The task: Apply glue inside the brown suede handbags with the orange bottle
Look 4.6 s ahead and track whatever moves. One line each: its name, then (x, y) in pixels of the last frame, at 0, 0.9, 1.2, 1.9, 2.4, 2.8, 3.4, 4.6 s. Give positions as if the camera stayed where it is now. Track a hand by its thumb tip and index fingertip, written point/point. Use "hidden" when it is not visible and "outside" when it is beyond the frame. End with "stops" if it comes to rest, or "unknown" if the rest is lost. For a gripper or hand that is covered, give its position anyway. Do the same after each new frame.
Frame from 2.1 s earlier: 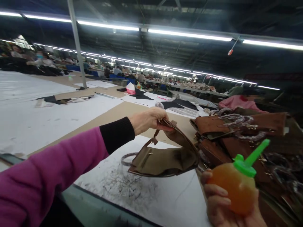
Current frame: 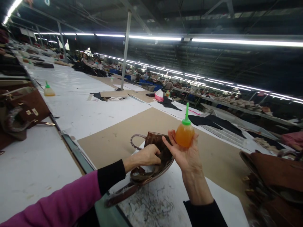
brown suede handbag: (151, 160) (142, 157) (143, 155) (149, 155) (137, 183) (140, 188) (139, 190) (140, 191)
orange glue bottle with green nozzle: (185, 134) (179, 133) (178, 137) (194, 153) (234, 226) outside (240, 226) (230, 224)
left hand: (156, 162)/(155, 162) (147, 150)/(145, 144) (153, 143)/(143, 133) (155, 137)/(154, 140) (157, 164)/(158, 162) (161, 169)/(162, 166) (159, 168)/(163, 164) (162, 168)/(164, 165)
right hand: (197, 131)/(182, 130) (190, 129)/(178, 129) (190, 132)/(178, 132) (205, 149)/(190, 146) outside/(230, 212) outside/(250, 212) outside/(250, 209) (232, 225)/(239, 210)

